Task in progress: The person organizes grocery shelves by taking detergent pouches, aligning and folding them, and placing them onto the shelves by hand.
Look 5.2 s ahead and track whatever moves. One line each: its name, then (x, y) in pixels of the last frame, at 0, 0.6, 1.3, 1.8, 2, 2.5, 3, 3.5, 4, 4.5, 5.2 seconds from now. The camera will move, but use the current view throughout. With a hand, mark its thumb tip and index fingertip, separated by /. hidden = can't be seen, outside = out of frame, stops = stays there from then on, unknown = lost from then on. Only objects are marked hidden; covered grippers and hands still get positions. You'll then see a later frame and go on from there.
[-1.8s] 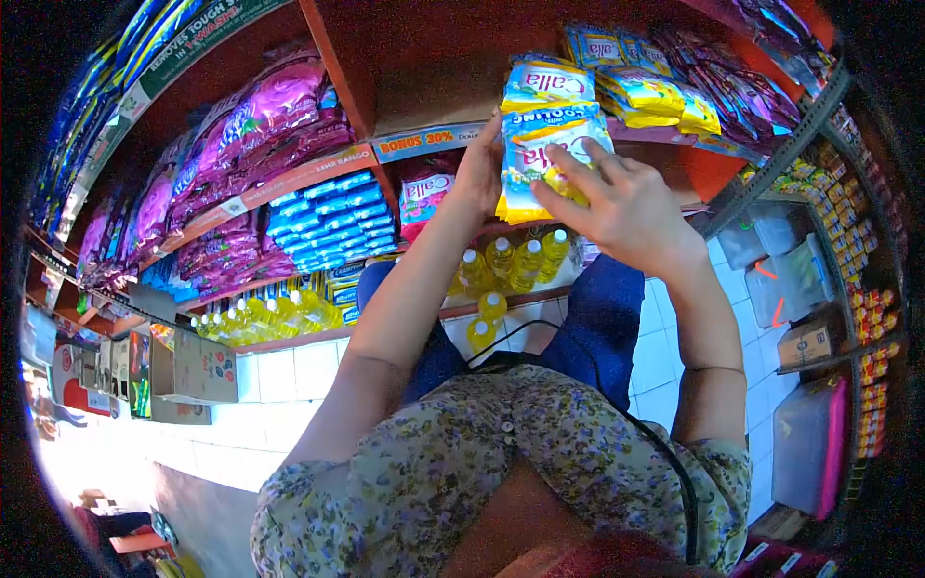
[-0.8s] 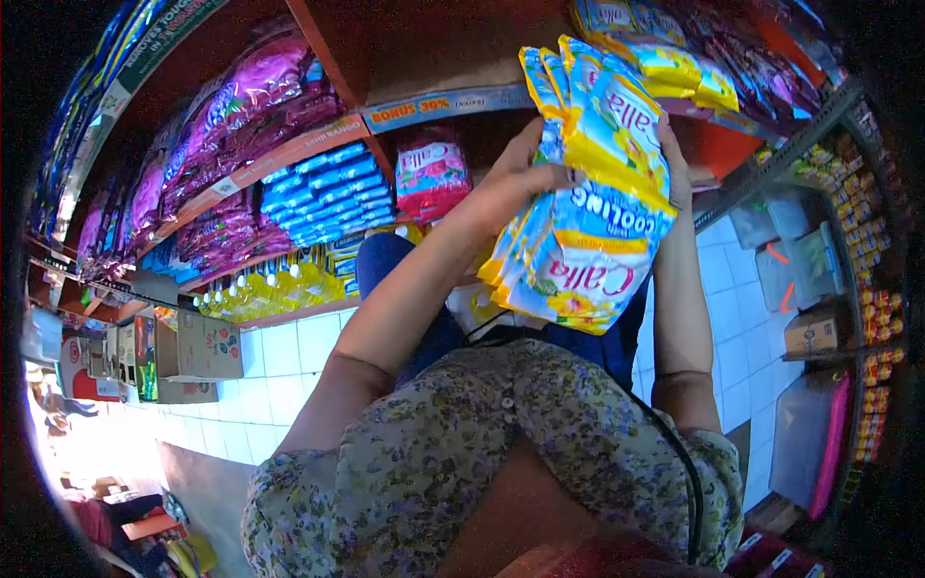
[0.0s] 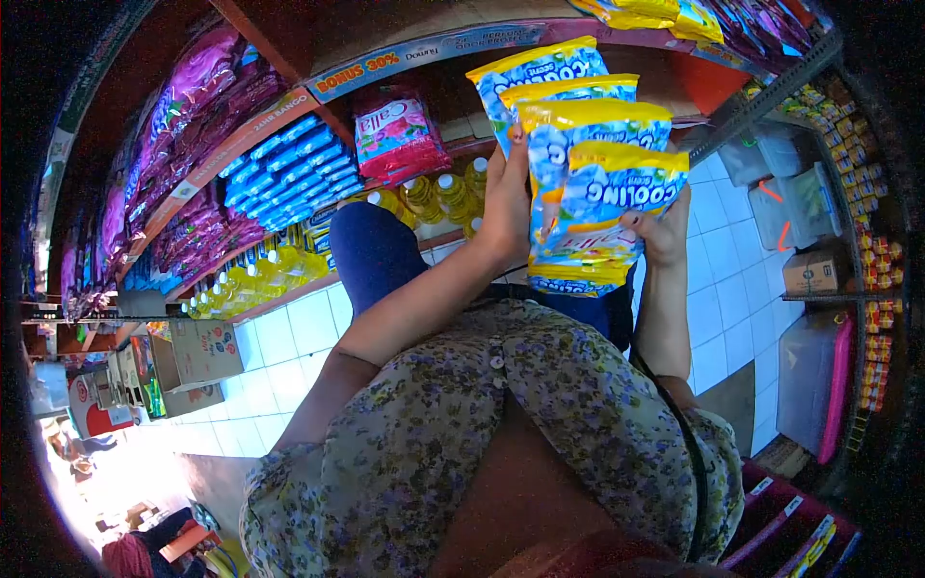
stack of yellow and blue Calla detergent pouches: (590, 166) (580, 169) (592, 183) (608, 181) (612, 187) (624, 201) (630, 207) (615, 194) (614, 199) (621, 200) (626, 203)
left hand: (519, 134)/(551, 130) (504, 154)/(534, 144) (511, 177)/(541, 155) (525, 153)/(560, 144) (532, 155)/(559, 144) (557, 172)/(580, 156) (574, 188)/(583, 167) (546, 179)/(562, 154) (526, 179)/(569, 163) (606, 277)/(575, 160) (600, 295)/(581, 164)
right hand: (624, 218)/(638, 137) (621, 237)/(655, 165) (627, 257)/(673, 185) (655, 221)/(676, 163) (656, 217)/(674, 165) (668, 228)/(684, 162) (678, 246)/(688, 184) (663, 237)/(667, 176) (664, 240)/(678, 164) (664, 236)/(670, 172) (661, 272)/(661, 192)

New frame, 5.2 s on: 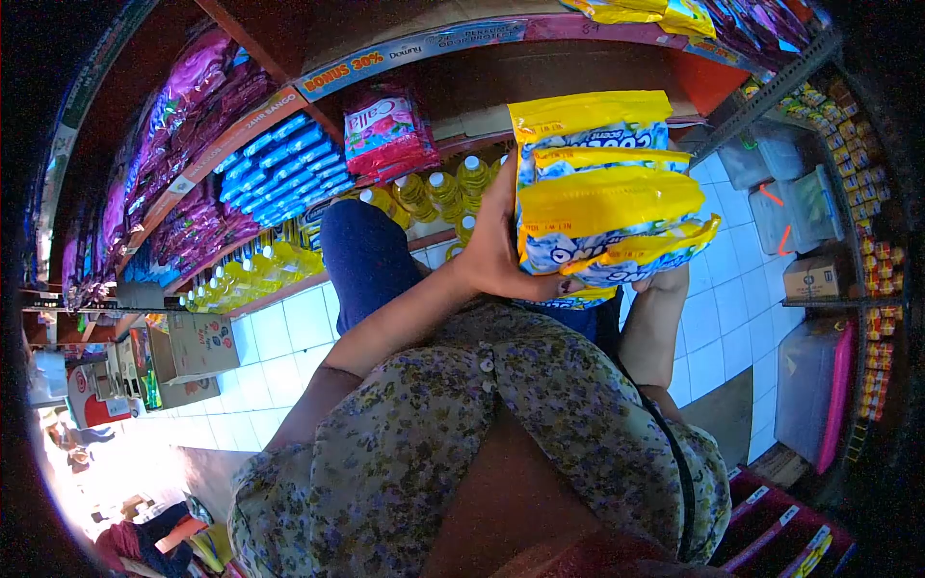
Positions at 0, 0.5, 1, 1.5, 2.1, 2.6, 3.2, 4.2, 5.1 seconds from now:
stack of yellow and blue Calla detergent pouches: (603, 195) (593, 193) (576, 195) (576, 186) (562, 174) (570, 187) (574, 195) (545, 194) (537, 202)
left hand: (568, 288)/(552, 154) (555, 280)/(541, 157) (554, 250)/(530, 149) (548, 237)/(531, 143) (559, 241)/(493, 140) (553, 243)/(512, 180) (562, 252)/(522, 191) (532, 242)/(468, 167) (542, 282)/(474, 141)
right hand: (643, 268)/(646, 187) (685, 274)/(646, 184) (613, 244)/(618, 159) (593, 238)/(627, 155) (586, 220)/(635, 148) (611, 202)/(632, 146) (640, 206)/(635, 160) (599, 209)/(613, 154) (564, 234)/(611, 150)

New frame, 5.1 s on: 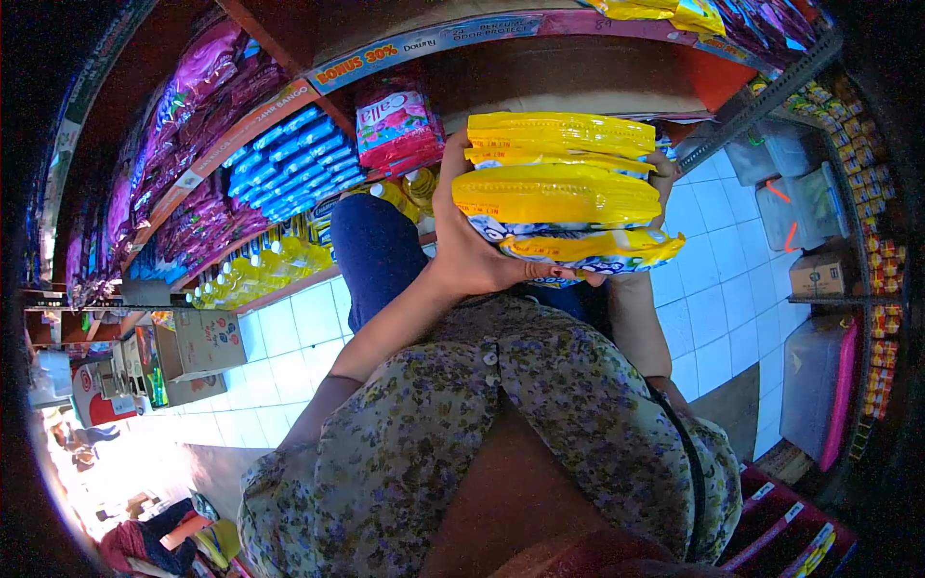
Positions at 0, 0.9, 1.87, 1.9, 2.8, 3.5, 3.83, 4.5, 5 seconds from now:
stack of yellow and blue Calla detergent pouches: (561, 195) (542, 188) (541, 184) (541, 184) (547, 177) (571, 156) (517, 127) (479, 107) (479, 111)
left hand: (567, 274)/(500, 133) (555, 256)/(479, 138) (559, 248)/(485, 137) (559, 246)/(484, 137) (567, 217)/(516, 130) (509, 241)/(516, 189) (506, 186)/(497, 157) (467, 135)/(466, 133) (462, 137)/(465, 135)
right hand: (586, 227)/(630, 145) (554, 277)/(549, 214) (546, 259)/(558, 178) (546, 259)/(558, 178) (543, 237)/(556, 179) (600, 122)/(584, 110) (527, 62)/(504, 70) (471, 42)/(474, 43) (465, 55)/(472, 49)

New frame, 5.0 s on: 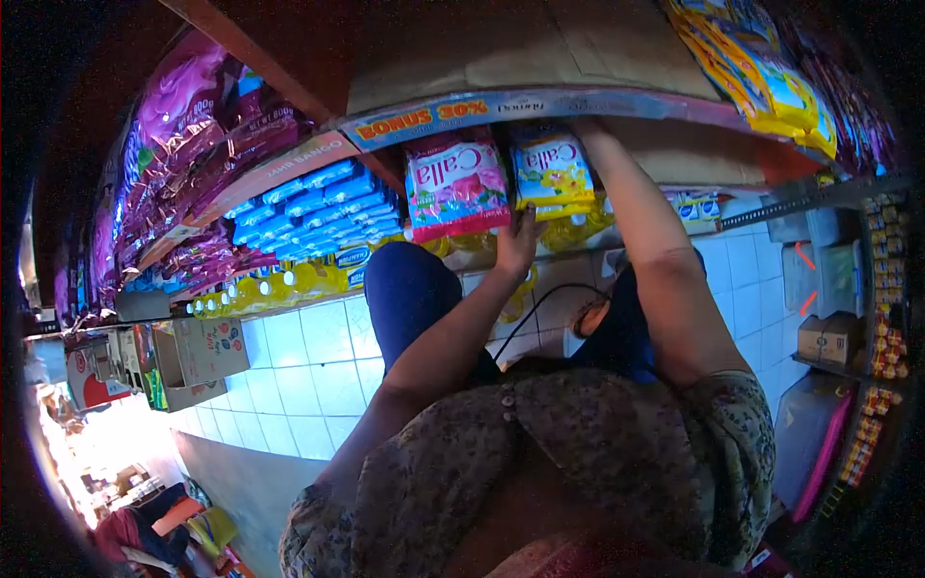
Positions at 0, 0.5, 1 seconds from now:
stack of yellow and blue Calla detergent pouches: (551, 168) (555, 173) (572, 172)
left hand: (530, 205)/(531, 197) (539, 222)/(530, 213) (566, 209)/(585, 175)
right hand: (542, 90)/(547, 79) (593, 184)/(600, 150) (626, 233)/(629, 209)

